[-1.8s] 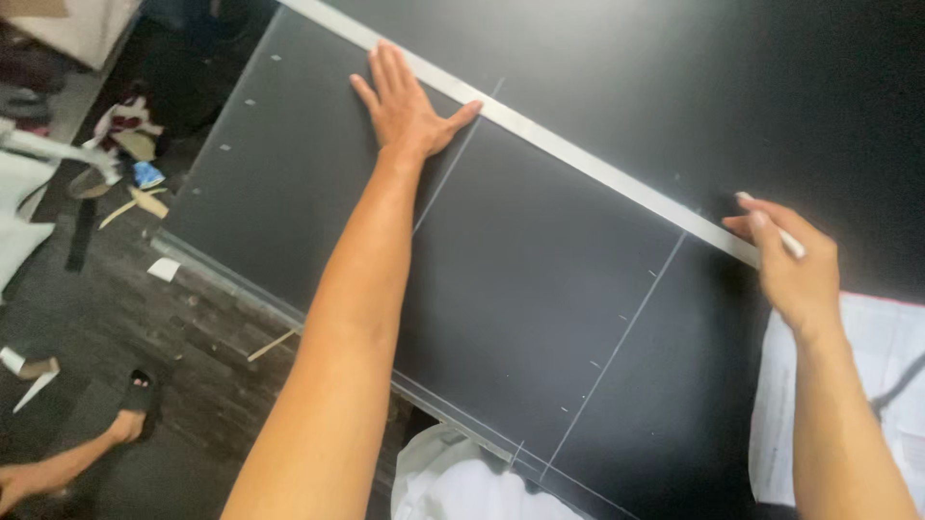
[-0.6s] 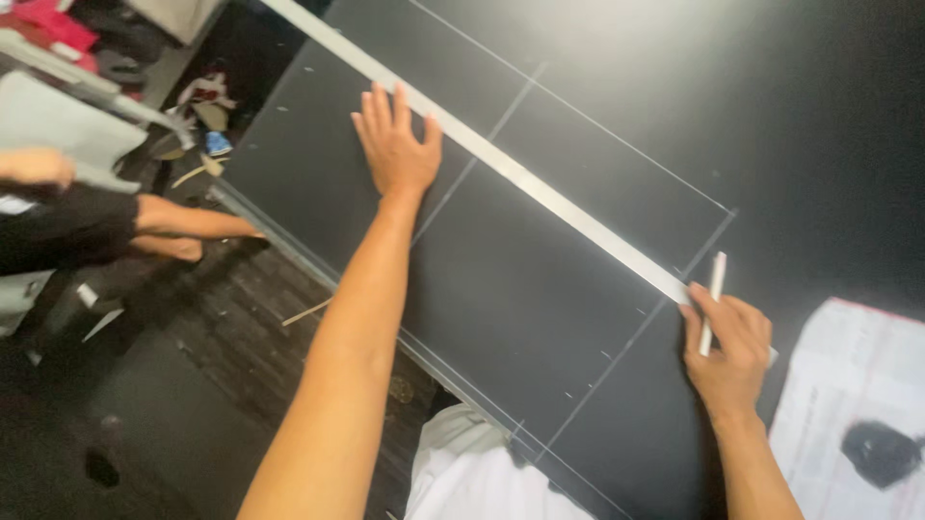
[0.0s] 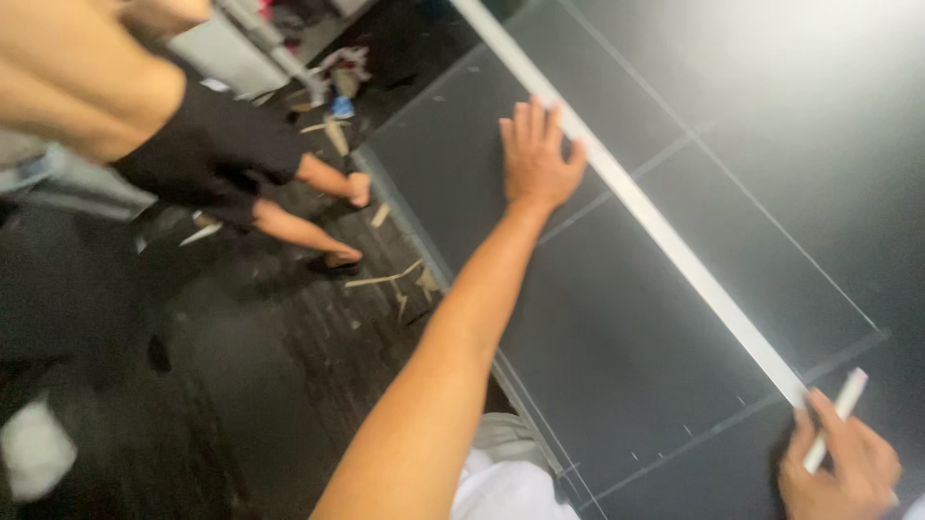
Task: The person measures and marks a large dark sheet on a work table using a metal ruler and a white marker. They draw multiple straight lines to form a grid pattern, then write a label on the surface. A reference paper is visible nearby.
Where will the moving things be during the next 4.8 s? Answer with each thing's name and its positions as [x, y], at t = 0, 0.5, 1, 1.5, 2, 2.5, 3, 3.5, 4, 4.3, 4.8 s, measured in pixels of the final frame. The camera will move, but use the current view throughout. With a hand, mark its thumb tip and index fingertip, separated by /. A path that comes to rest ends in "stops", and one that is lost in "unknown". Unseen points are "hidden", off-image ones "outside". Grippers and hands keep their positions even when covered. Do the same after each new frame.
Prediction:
long metal ruler: [604, 166] [622, 160] [608, 155] [619, 173] [612, 175] [616, 193] [585, 187] [598, 194] [591, 193] stops
white marker pen: [834, 419] [833, 419] [833, 419] [832, 420] [808, 430] [796, 455] [768, 420] [761, 412] [765, 409] [778, 409] [784, 424]
left hand: [576, 142]/[551, 105] [600, 144]/[575, 103] [598, 146]/[574, 101] [592, 144]/[561, 102] [584, 145]/[557, 101] [582, 156]/[557, 114] [562, 158]/[538, 120] [562, 155]/[540, 115] [557, 159]/[534, 120] [556, 154]/[531, 117] [563, 161]/[539, 123]
right hand: [796, 416]/[807, 400] [805, 387]/[815, 373] unknown

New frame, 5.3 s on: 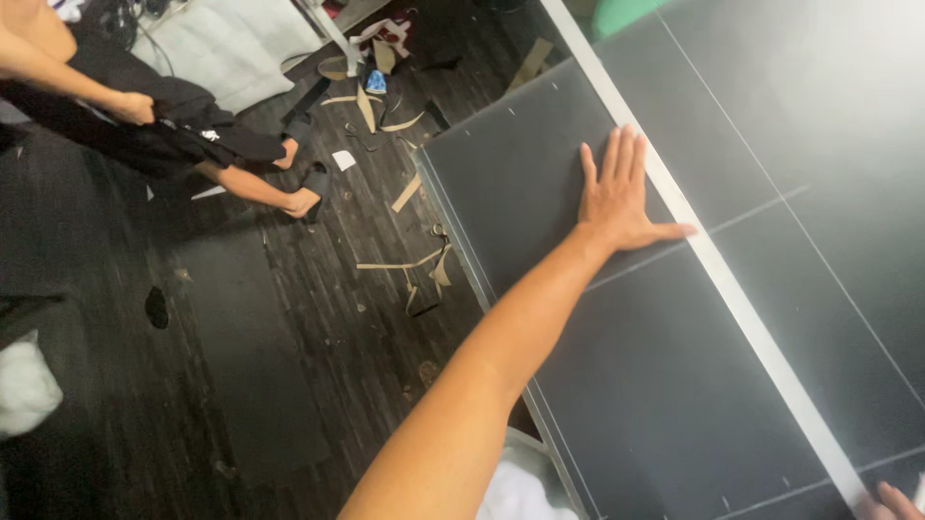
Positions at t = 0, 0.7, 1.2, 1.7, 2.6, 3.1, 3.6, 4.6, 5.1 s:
long metal ruler: [685, 217] [650, 173] [619, 144] [608, 135] [646, 203] [661, 202] [648, 202] [652, 213] [646, 209]
white marker pen: [919, 491] [736, 225] [680, 145] [613, 60] [829, 406] [840, 444] [817, 475] [804, 463] [797, 462]
left hand: [690, 232]/[632, 133] [685, 242]/[627, 138] [669, 226]/[605, 121] [662, 230]/[604, 128] [638, 194]/[592, 92] [630, 187]/[581, 91] [618, 186]/[582, 95] [613, 195]/[579, 99] [610, 191]/[577, 94]
right hand: [864, 456]/[866, 440] [728, 215]/[722, 204] [670, 134]/[659, 137] [608, 52]/[600, 58] [811, 392]/[808, 398] [789, 434]/[810, 416] [779, 463]/[791, 451] [773, 457]/[780, 443] [766, 453]/[774, 441]

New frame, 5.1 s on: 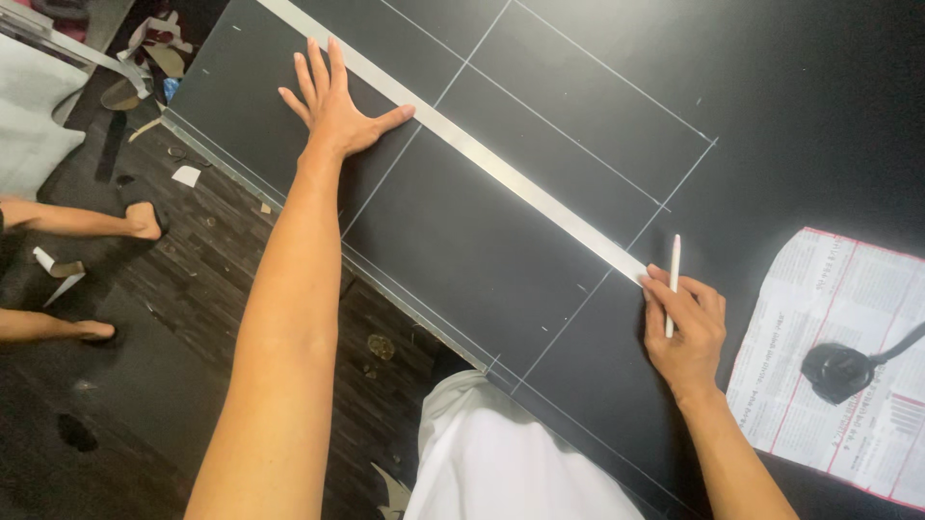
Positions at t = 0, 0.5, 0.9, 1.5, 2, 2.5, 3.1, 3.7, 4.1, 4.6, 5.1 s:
long metal ruler: [437, 124] [436, 124] [436, 125] [398, 118] [361, 113] [388, 126] [441, 144] [416, 147] [394, 143] [398, 147] [419, 159]
white marker pen: [672, 286] [676, 283] [679, 277] [489, 147] [367, 91] [306, 54] [664, 259] [660, 295] [640, 296] [638, 297] [632, 307]
left hand: [412, 119]/[324, 39] [414, 120]/[321, 39] [419, 126]/[317, 42] [417, 136]/[301, 62] [415, 150]/[300, 83] [426, 153]/[318, 88] [422, 140]/[318, 69] [405, 156]/[307, 79] [399, 159]/[304, 85] [403, 160]/[308, 85] [404, 162]/[316, 82]
right hand: [647, 291]/[645, 278] [646, 292]/[646, 279] [648, 288]/[649, 273] [497, 150]/[484, 133] [374, 83]/[367, 86] [317, 49]/[312, 51] [658, 257]/[649, 240] [631, 304]/[637, 282] [617, 301]/[616, 284] [617, 304]/[613, 287] [613, 312]/[610, 296]

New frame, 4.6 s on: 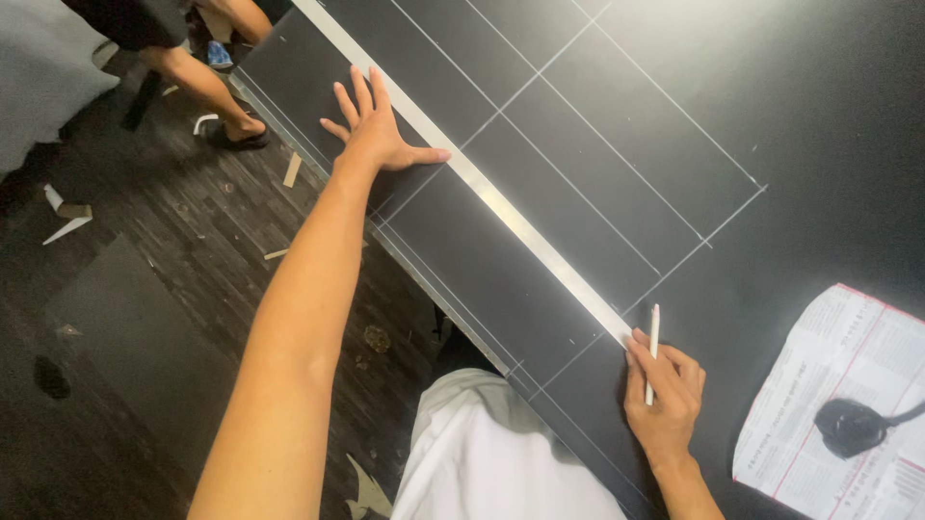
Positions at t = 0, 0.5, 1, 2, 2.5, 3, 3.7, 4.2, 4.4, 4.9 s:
long metal ruler: [448, 153] [465, 169] [467, 168] [445, 160] [407, 148] [394, 145] [456, 167] [444, 151] [444, 155] [441, 141]
white marker pen: [652, 354] [644, 362] [643, 362] [592, 272] [456, 163] [322, 43] [644, 330] [638, 363] [634, 362] [631, 359]
left hand: [445, 164]/[368, 68] [446, 167]/[376, 68] [447, 165]/[379, 68] [449, 177]/[370, 78] [435, 188]/[347, 92] [434, 190]/[346, 102] [440, 162]/[367, 68] [428, 162]/[368, 65] [431, 161]/[367, 66] [433, 156]/[368, 57]
right hand: [628, 356]/[630, 339] [622, 362]/[624, 347] [623, 368]/[623, 351] [589, 274]/[586, 250] [448, 163]/[437, 147] [316, 46]/[313, 37] [635, 340]/[631, 319] [609, 364]/[616, 349] [608, 362]/[613, 348] [609, 360]/[609, 346]

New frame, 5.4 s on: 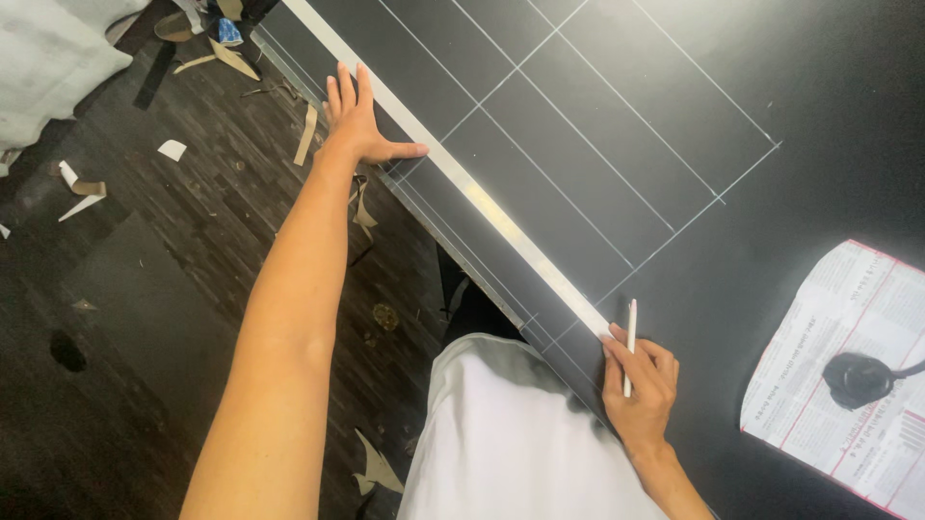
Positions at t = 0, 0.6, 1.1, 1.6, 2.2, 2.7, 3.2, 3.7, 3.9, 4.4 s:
long metal ruler: [432, 150] [442, 160] [442, 164] [418, 150] [389, 153] [422, 148] [460, 151] [458, 158] [466, 186] [451, 199]
white marker pen: [630, 347] [628, 348] [628, 348] [523, 222] [351, 81] [458, 149] [662, 330] [701, 373] [664, 352] [417, 284]
left hand: [421, 161]/[354, 67] [427, 164]/[357, 69] [430, 168]/[352, 69] [426, 169]/[343, 73] [426, 196]/[339, 113] [448, 176]/[361, 95] [480, 177]/[398, 91] [455, 182]/[417, 125] [399, 169]/[402, 126] [383, 155]/[372, 125]
right hand: [608, 351]/[606, 337] [606, 350]/[605, 340] [603, 352]/[605, 338] [523, 230]/[520, 205] [348, 82]/[343, 81] [462, 160]/[452, 148] [656, 334]/[658, 324] [682, 349]/[680, 337] [627, 371]/[664, 333] [414, 268]/[420, 259]

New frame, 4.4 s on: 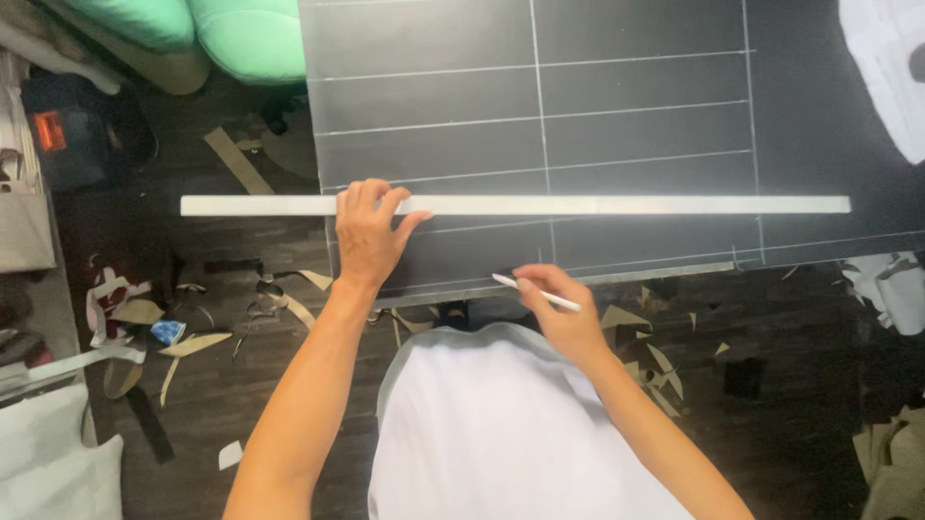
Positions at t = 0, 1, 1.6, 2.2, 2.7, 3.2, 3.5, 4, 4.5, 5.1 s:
long metal ruler: [513, 205] [515, 200] [514, 189] [535, 179] [545, 179] [566, 193] [630, 178] [869, 93] [908, 158] outside
white marker pen: [536, 292] [501, 293] [650, 251] [678, 246] [724, 205] [814, 169] [821, 244] outside outside outside
printed paper sheet with red lines: [889, 65] [889, 65] [889, 65] [889, 65] [889, 65] [889, 65] [889, 65] [889, 65] [866, 63] [811, 33]
black tape measure with strap: [918, 64] [918, 64] [918, 64] [918, 64] [918, 64] [918, 64] [918, 64] [918, 64] [913, 54] [826, 34]
left hand: [430, 211]/[406, 194] [435, 209]/[418, 188] [443, 199]/[429, 178] [456, 195]/[438, 175] [460, 203]/[443, 186] [427, 185]/[417, 208] [523, 105]/[508, 130] [853, 35]/[865, 16] [857, 13]/outside outside
right hand: [525, 281]/[520, 271] [489, 283]/[481, 271] [630, 244]/[632, 223] [668, 230]/[664, 215] [706, 200]/[700, 187] [798, 161]/[794, 139] [803, 228]/[796, 237] [916, 302]/[895, 309] outside outside

